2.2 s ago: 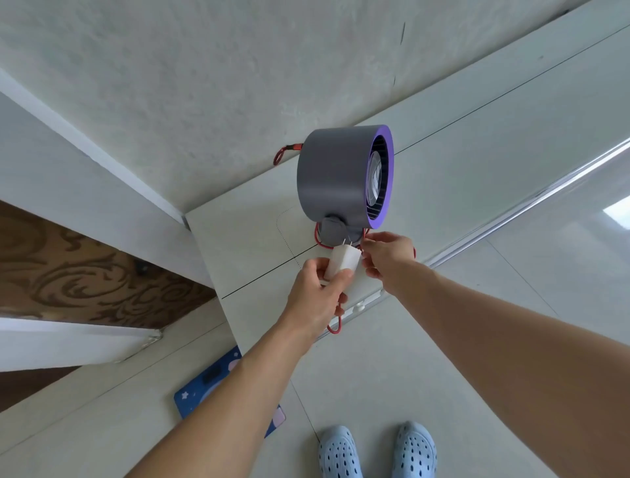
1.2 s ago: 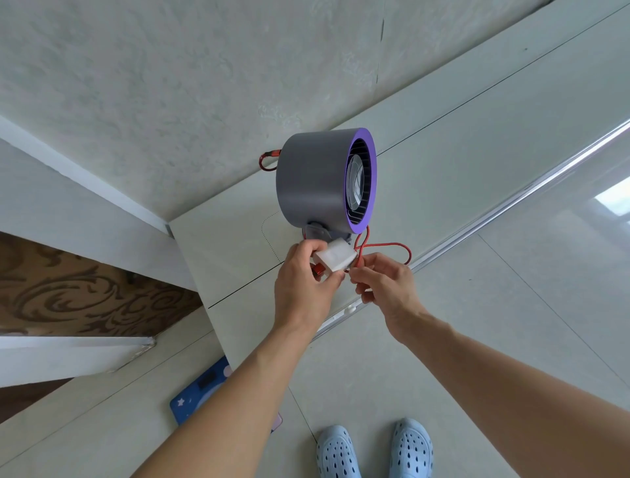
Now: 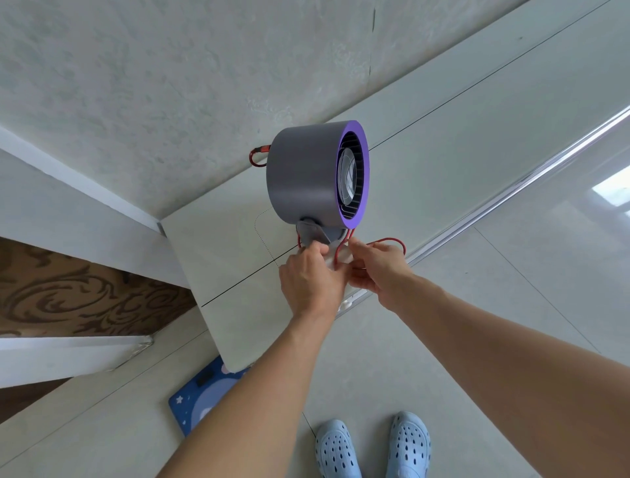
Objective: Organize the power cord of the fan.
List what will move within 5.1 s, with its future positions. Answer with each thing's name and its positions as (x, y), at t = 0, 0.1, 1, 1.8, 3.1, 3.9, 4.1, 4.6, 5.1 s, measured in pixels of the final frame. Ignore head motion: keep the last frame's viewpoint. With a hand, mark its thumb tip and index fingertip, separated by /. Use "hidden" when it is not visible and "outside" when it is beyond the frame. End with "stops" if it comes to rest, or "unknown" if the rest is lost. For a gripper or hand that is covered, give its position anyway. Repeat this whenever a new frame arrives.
white power adapter: (333, 258) (346, 257) (476, 246) (469, 278) (325, 216) (121, 242) (62, 300) (31, 194) (182, 51)
red power cord: (345, 246) (344, 245) (367, 245) (431, 199) outside (138, 4) outside outside outside
left hand: (348, 246)/(329, 252) (342, 248)/(330, 252) (311, 266)/(308, 259) (432, 212)/(459, 214) (287, 53)/(310, 43) outside outside/(127, 30) outside outside
right hand: (346, 242)/(347, 255) (339, 246)/(341, 258) (503, 249)/(486, 240) (481, 255)/(474, 273) outside outside outside outside (184, 80)/(184, 53)

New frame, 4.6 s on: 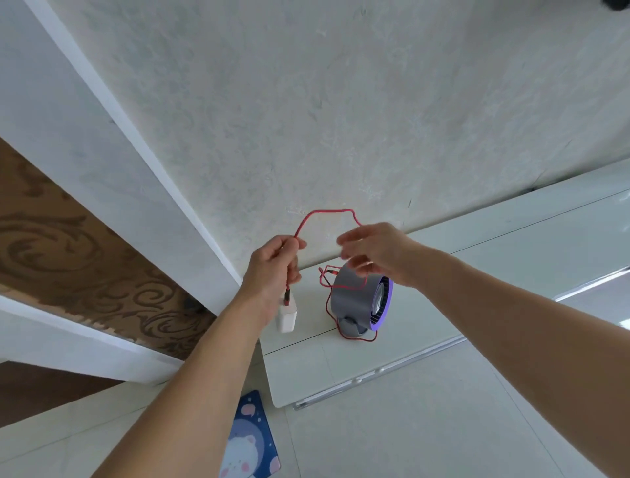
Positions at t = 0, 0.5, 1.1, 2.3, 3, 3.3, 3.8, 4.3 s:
white power adapter: (286, 316) (326, 257) (338, 234) (323, 277) (281, 296) (272, 287) (297, 279) (334, 288)
red power cord: (349, 211) (348, 194) (347, 254) (331, 269) (321, 265) (321, 270) (321, 271) (315, 301)
left hand: (293, 244)/(306, 249) (308, 204)/(319, 205) (309, 267)/(310, 267) (332, 281)/(331, 280) (288, 292)/(287, 301) (277, 314)/(284, 302) (303, 319)/(294, 343) (307, 324)/(304, 332)
right hand: (345, 250)/(340, 245) (323, 267)/(327, 259) (333, 227)/(343, 220) (329, 258)/(337, 261) (285, 302)/(280, 287) (266, 301)/(282, 302) (288, 286)/(294, 296) (326, 294)/(330, 301)

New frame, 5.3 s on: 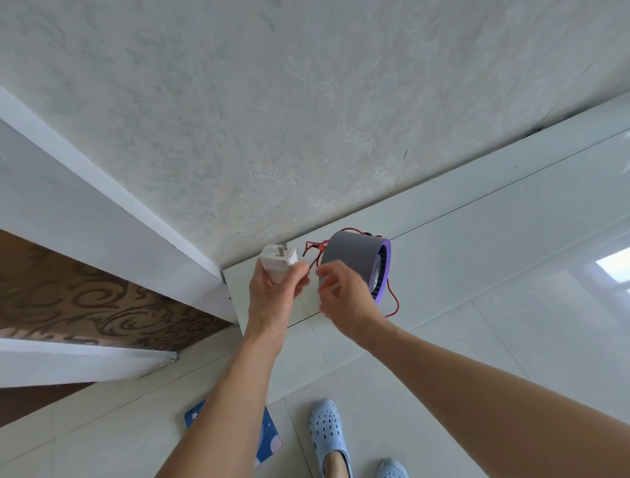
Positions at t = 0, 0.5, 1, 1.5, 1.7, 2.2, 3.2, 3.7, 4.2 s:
white power adapter: (279, 262) (276, 204) (264, 211) (241, 250) (249, 261) (258, 269) (245, 326) (294, 312) (479, 274)
red power cord: (315, 250) (317, 240) (313, 235) (300, 243) (305, 229) (332, 215) (297, 306) (319, 369) (411, 397)
left hand: (310, 265)/(298, 260) (301, 208)/(292, 205) (282, 218)/(285, 205) (265, 250)/(263, 245) (268, 257)/(265, 255) (278, 267)/(275, 267) (271, 324)/(259, 317) (304, 354)/(264, 316) (382, 439)/(385, 443)
right hand: (329, 291)/(313, 278) (399, 229)/(384, 226) (331, 217)/(314, 228) (318, 245)/(319, 249) (320, 224)/(328, 221) (376, 177)/(381, 179) (293, 255)/(281, 259) (278, 323)/(280, 326) (448, 292)/(454, 295)

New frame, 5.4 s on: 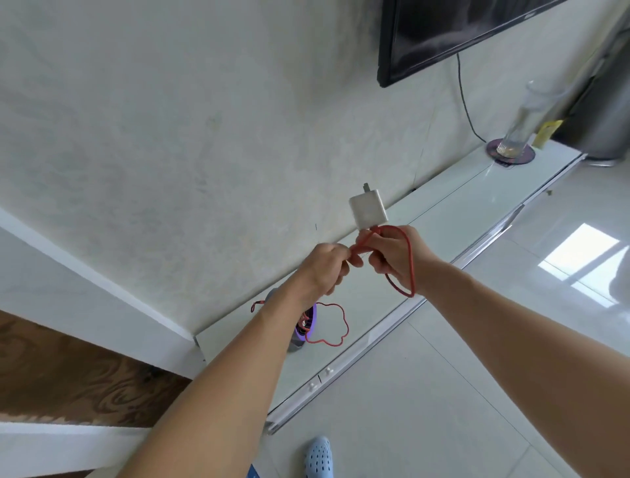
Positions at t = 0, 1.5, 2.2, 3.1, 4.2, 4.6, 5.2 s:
white power adapter: (368, 209) (373, 145) (391, 164) (315, 197) (314, 225) (310, 228) (262, 249)
red power cord: (379, 251) (320, 196) (308, 224) (271, 264) (261, 266) (261, 263) (223, 281)
left hand: (345, 252)/(359, 266) (308, 197)/(307, 204) (235, 229)/(230, 239) (243, 227)/(250, 227) (232, 282)/(236, 286) (228, 271)/(234, 277) (185, 292)/(184, 295)
right hand: (362, 240)/(359, 246) (361, 165)/(358, 171) (387, 182)/(380, 186) (307, 219)/(299, 222) (301, 246)/(293, 248) (292, 246)/(285, 245) (247, 270)/(240, 268)

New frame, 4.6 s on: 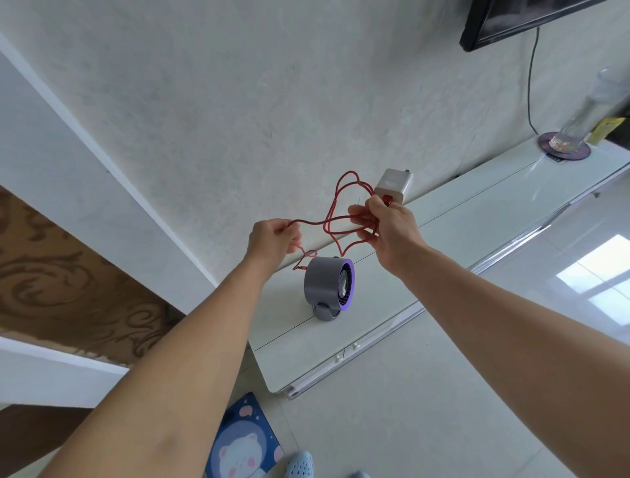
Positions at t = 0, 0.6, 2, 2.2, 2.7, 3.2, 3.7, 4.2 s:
white power adapter: (394, 185) (338, 209) (352, 242) (352, 243) (365, 239) (372, 270) (306, 283) (289, 300)
red power cord: (333, 219) (284, 237) (284, 261) (283, 260) (295, 280) (298, 319) (281, 309) (285, 302)
left hand: (295, 225)/(300, 232) (243, 245)/(239, 249) (261, 271)/(254, 271) (258, 252)/(252, 247) (268, 286)/(258, 290) (253, 325)/(247, 314) (278, 330)/(283, 325) (278, 311)/(285, 314)
right hand: (371, 203)/(364, 202) (313, 228)/(307, 224) (323, 258)/(322, 253) (325, 258)/(324, 254) (346, 261)/(346, 258) (352, 280)/(347, 288) (295, 299)/(292, 304) (288, 313)/(287, 318)

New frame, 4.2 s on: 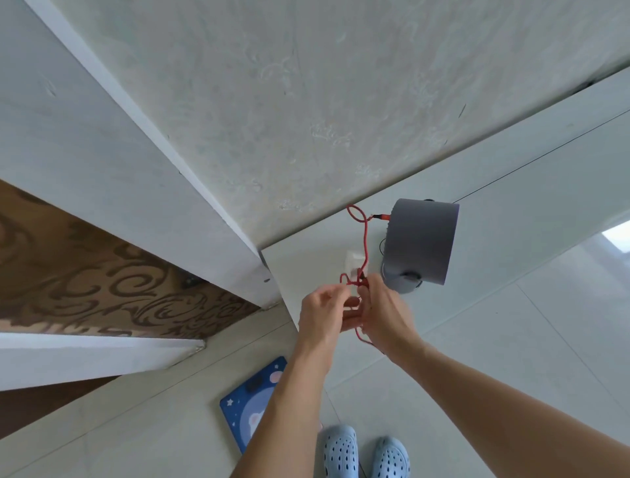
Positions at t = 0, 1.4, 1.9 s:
red power cord: (361, 271) (341, 267) (345, 272)
left hand: (353, 288)/(363, 292) (347, 277)/(346, 266) (353, 283)/(339, 267)
right hand: (363, 288)/(362, 296) (367, 323)/(355, 296) (355, 309)/(354, 287)

